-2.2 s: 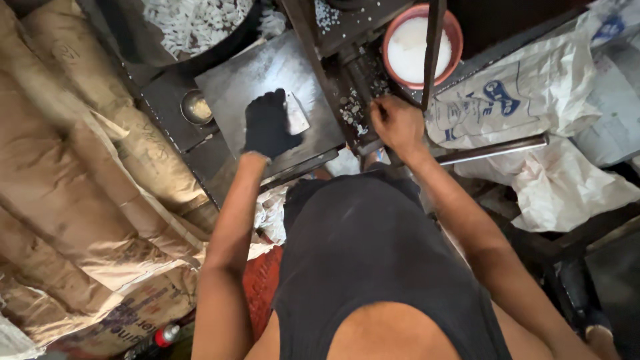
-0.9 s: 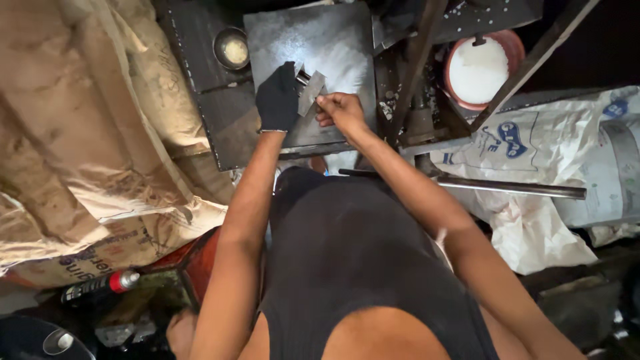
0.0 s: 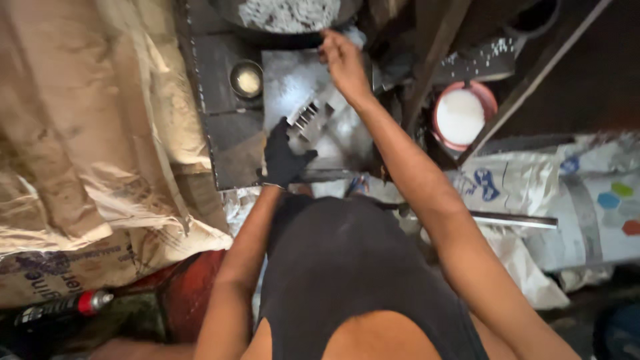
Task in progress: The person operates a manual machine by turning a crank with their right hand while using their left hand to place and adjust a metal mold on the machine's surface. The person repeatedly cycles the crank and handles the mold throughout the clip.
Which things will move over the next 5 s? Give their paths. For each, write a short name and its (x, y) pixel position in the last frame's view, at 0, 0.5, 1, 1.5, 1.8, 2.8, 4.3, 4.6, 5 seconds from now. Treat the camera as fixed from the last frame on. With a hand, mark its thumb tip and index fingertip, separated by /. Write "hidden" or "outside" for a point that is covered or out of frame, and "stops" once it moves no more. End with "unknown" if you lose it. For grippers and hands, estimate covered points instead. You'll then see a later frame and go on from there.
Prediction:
metal mold block with pins: (311, 119) (301, 121) (305, 120) (305, 120) (305, 120) (323, 103) (377, 74) stops
flat metal mold half: hidden (374, 75) (374, 75) (375, 93) (375, 80) hidden hidden hidden hidden
steel crank handle bar: (420, 213) (420, 213) (420, 213) (420, 213) (420, 213) (420, 213) (420, 213) (403, 206) (391, 208)
left hand: (313, 152)/(283, 119) (304, 134)/(288, 120) (351, 138)/(341, 123) (377, 100)/(371, 86) (345, 134)/(334, 121) (328, 125)/(310, 100) (365, 86)/(368, 84) (323, 134)/(326, 131) (341, 177)/(348, 173)
right hand: (327, 50)/(321, 40) (311, 112)/(305, 107) (407, 144)/(407, 146) (420, 141)/(423, 142) (396, 155)/(396, 153) (399, 150)/(397, 147) (436, 143)/(437, 144) (454, 205)/(459, 202) (423, 189)/(407, 191)

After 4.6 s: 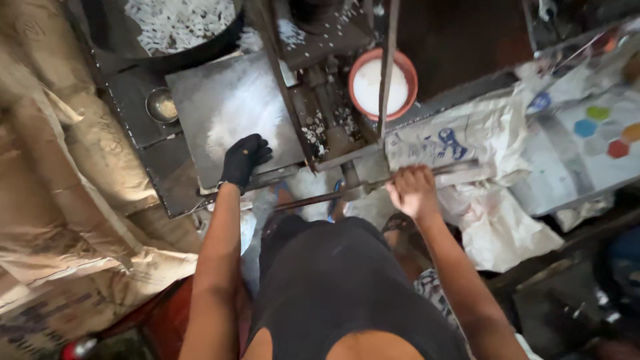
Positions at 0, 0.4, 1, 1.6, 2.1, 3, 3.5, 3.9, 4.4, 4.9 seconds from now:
steel crank handle bar: (355, 190) (356, 193) (363, 180) (380, 175) (404, 178) stops
left hand: (253, 139)/(258, 135) (283, 177)/(292, 170) (296, 215)/(302, 211) (328, 129)/(324, 115) (353, 106)/(359, 108) (353, 113)/(362, 117) (352, 111)/(360, 112) (355, 110)/(361, 112) (348, 111)/(354, 115) (354, 113)/(360, 108)
right hand: (390, 179)/(396, 174) (374, 167)/(362, 174) (492, 123)/(465, 128) (492, 108)/(474, 118) outside outside unknown

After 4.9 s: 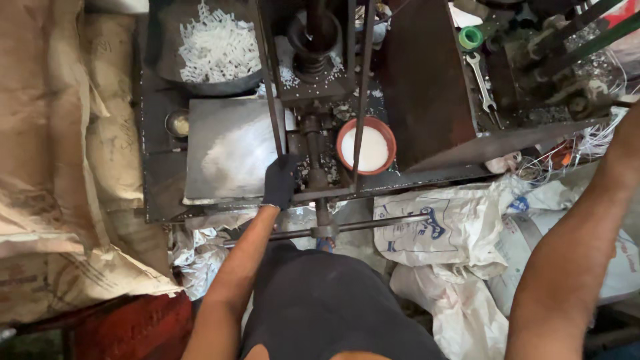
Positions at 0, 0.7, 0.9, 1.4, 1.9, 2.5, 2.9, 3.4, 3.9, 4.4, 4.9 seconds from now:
handful of white plastic pellets: hidden hidden hidden hidden (365, 146) (395, 137) (402, 57) (361, 22) hidden hidden hidden
left hand: (293, 160)/(300, 158) (296, 158)/(298, 165) (300, 160)/(303, 160) (299, 159)/(305, 158) (299, 159)/(303, 158) (295, 161)/(300, 161) (300, 161)/(305, 162) (306, 159)/(307, 172) (308, 161)/(307, 165) (299, 158)/(302, 162) (293, 163)/(296, 160)
right hand: (598, 92)/(605, 87) (586, 115)/(593, 113) (578, 113)/(589, 110) (363, 137)/(365, 130) (360, 142)/(364, 147) (400, 119)/(397, 129) (415, 31)/(405, 47) outside outside (371, 125)/(368, 125) (378, 148)/(369, 134)

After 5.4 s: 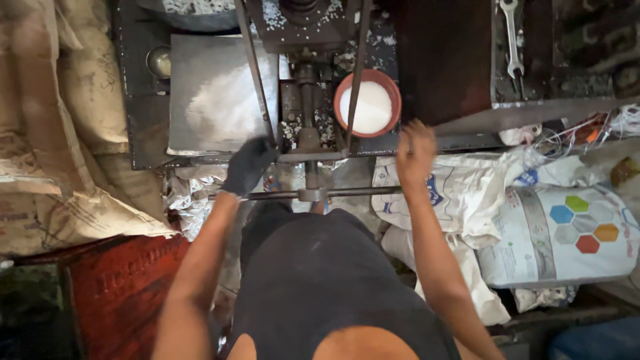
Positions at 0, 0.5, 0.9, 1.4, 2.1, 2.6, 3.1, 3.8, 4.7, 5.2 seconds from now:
metal mold block with pins: (286, 67) (286, 67) (286, 67) (286, 67) (286, 67) (263, 69) (236, 71) (212, 86) stops
left hand: (272, 157)/(267, 148) (247, 197)/(246, 196) (262, 187)/(255, 186) (252, 168)/(260, 165) (248, 111)/(254, 106) (291, 80)/(286, 67) (234, 82)/(216, 58) (178, 128)/(181, 123) (256, 88)/(253, 78) (286, 71)/(290, 58)
right hand: (404, 137)/(405, 131) (440, 175)/(429, 182) (456, 175)/(435, 188) (205, 186)/(209, 184) (319, 89)/(317, 101) (334, 77)/(329, 79) (327, 78)/(329, 76) (193, 102)/(224, 68) (293, 114)/(297, 112) (300, 116)/(305, 115)

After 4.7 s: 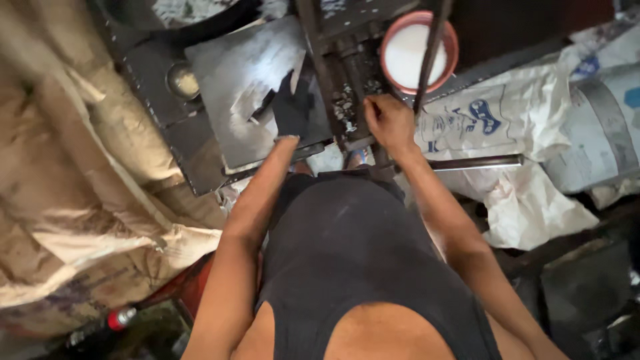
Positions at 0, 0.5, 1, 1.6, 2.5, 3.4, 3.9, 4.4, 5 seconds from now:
metal mold block with pins: (254, 103) (254, 103) (254, 103) (253, 99) (287, 100) (249, 108) (253, 103) (251, 100) (237, 109)
white molded plastic piece: hidden hidden hidden hidden hidden hidden (264, 111) (284, 112) hidden
left hand: (305, 83)/(295, 72) (318, 47)/(317, 31) (268, 155)/(274, 143) (239, 118)/(234, 65) (297, 123)/(281, 73) (233, 92)/(227, 78) (224, 80)/(231, 83) (211, 106)/(218, 99) (256, 127)/(210, 103)
right hand: (365, 100)/(367, 96) (370, 99)/(373, 95) (344, 99)/(347, 94) (358, 93)/(360, 89) (367, 93)/(371, 91) (291, 137)/(291, 135) (268, 113)/(267, 117) (297, 119)/(293, 122) (251, 101)/(220, 83)

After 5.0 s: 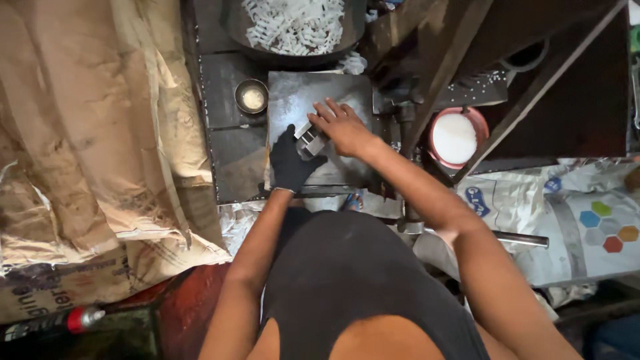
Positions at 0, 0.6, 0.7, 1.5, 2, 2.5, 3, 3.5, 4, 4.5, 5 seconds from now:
metal mold block with pins: (312, 139) (316, 134) (316, 134) (316, 134) (316, 134) (327, 130) (377, 98) (397, 91) (399, 94) (381, 108) (381, 108)
flat metal mold half: (381, 101) (381, 101) (381, 101) (378, 128) (345, 149) hidden hidden hidden hidden hidden hidden
left hand: (325, 160)/(292, 127) (323, 165)/(318, 164) (346, 171)/(342, 164) (376, 139)/(368, 129) (300, 158)/(292, 147) (331, 152)/(313, 123) (374, 120)/(367, 89) (395, 105)/(386, 86) (397, 106)/(393, 92) (334, 162)/(337, 159) (350, 217)/(351, 214)
right hand: (331, 138)/(312, 114) (354, 174)/(355, 170) (389, 176)/(390, 173) (425, 173)/(426, 170) (334, 153)/(357, 135) (345, 154)/(346, 144) (427, 162)/(430, 161) (427, 155)/(428, 165) (424, 154)/(427, 162) (447, 224)/(452, 218) (477, 224)/(460, 220)

